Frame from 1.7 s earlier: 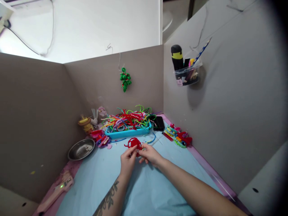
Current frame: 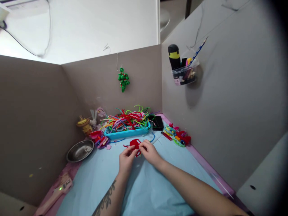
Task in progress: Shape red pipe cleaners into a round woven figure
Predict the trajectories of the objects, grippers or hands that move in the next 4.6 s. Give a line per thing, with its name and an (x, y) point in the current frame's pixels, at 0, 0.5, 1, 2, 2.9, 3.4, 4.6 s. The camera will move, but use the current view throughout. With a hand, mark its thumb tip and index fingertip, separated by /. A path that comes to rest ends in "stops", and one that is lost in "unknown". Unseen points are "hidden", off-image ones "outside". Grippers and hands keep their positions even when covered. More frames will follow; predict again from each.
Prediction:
right hand: (140, 147)/(139, 150) (140, 148)/(136, 147) (138, 150)/(134, 149) (140, 151)/(137, 147) (137, 152)/(134, 152) (143, 147)/(138, 147) (139, 145)/(139, 147)

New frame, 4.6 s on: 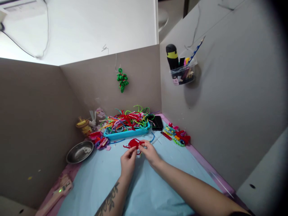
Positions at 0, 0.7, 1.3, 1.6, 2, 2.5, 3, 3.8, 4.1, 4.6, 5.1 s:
left hand: (137, 151)/(136, 147) (136, 151)/(136, 148) (135, 150)/(136, 148) (137, 152)/(139, 150) (137, 152)/(137, 150) (134, 150)/(131, 142) (137, 152)/(135, 147) (133, 150)/(130, 144) (131, 149)/(130, 146) (140, 153)/(141, 153) (138, 153)/(140, 154)

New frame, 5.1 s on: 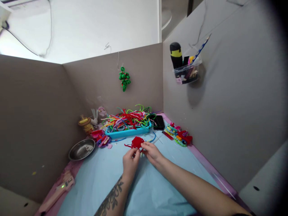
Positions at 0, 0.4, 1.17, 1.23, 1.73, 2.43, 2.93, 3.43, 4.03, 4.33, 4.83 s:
round red woven pipe cleaner figure: (138, 143) (138, 144) (137, 151) (137, 151) (139, 143) (137, 144) (137, 146) (134, 145) (136, 145) stops
left hand: (139, 151)/(141, 152) (130, 145)/(131, 142) (131, 146)/(129, 142) (131, 146)/(129, 143) (130, 145)/(130, 145) (138, 148)/(136, 144) (138, 148)/(136, 144) (135, 147)/(133, 144) (137, 148)/(135, 143) stops
right hand: (141, 144)/(143, 147) (143, 143)/(143, 144) (141, 150)/(142, 151) (141, 149)/(143, 151) (142, 143)/(144, 146) (140, 143)/(141, 146) (141, 145)/(141, 146) (141, 146)/(138, 146) (140, 148)/(139, 147) (141, 148)/(140, 150) (140, 152)/(140, 149)

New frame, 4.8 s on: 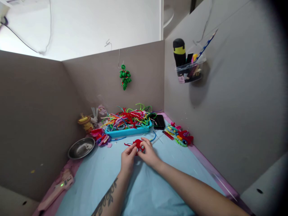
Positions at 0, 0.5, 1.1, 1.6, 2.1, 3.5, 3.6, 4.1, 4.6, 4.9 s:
right hand: (140, 152)/(140, 149) (141, 147)/(139, 147) (140, 144)/(141, 146) (141, 145)/(139, 143) (141, 146)/(136, 143) (141, 146)/(141, 146) stops

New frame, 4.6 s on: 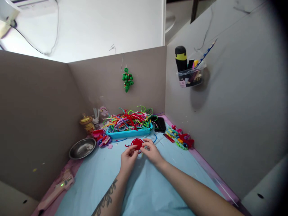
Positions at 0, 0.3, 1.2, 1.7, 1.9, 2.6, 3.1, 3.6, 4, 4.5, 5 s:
round red woven pipe cleaner figure: (137, 145) (138, 145) (116, 145) (120, 156) stops
long red pipe cleaner: hidden hidden hidden hidden hidden (124, 103) (105, 105) (114, 102) (110, 98) (144, 151) (147, 155)
bent red pipe cleaner: hidden hidden hidden hidden hidden (135, 109) (121, 108) (127, 107) (126, 138) stops
left hand: (138, 151)/(137, 146) (139, 151)/(136, 147) (117, 146)/(113, 140) (120, 148)/(116, 143) (128, 128)/(128, 130) (123, 104)/(122, 104) (111, 102)/(110, 104) (115, 106)/(113, 106) (120, 107)/(118, 108) (147, 163)/(146, 169) (145, 171)/(145, 177)
right hand: (141, 148)/(141, 148) (141, 149)/(142, 149) (144, 146)/(143, 141) (141, 149)/(140, 148) (140, 150)/(139, 150) (141, 151)/(138, 152) (140, 150)/(139, 152) (140, 151)/(138, 152) (140, 151)/(138, 152) (146, 139)/(146, 142) (148, 138)/(146, 142)

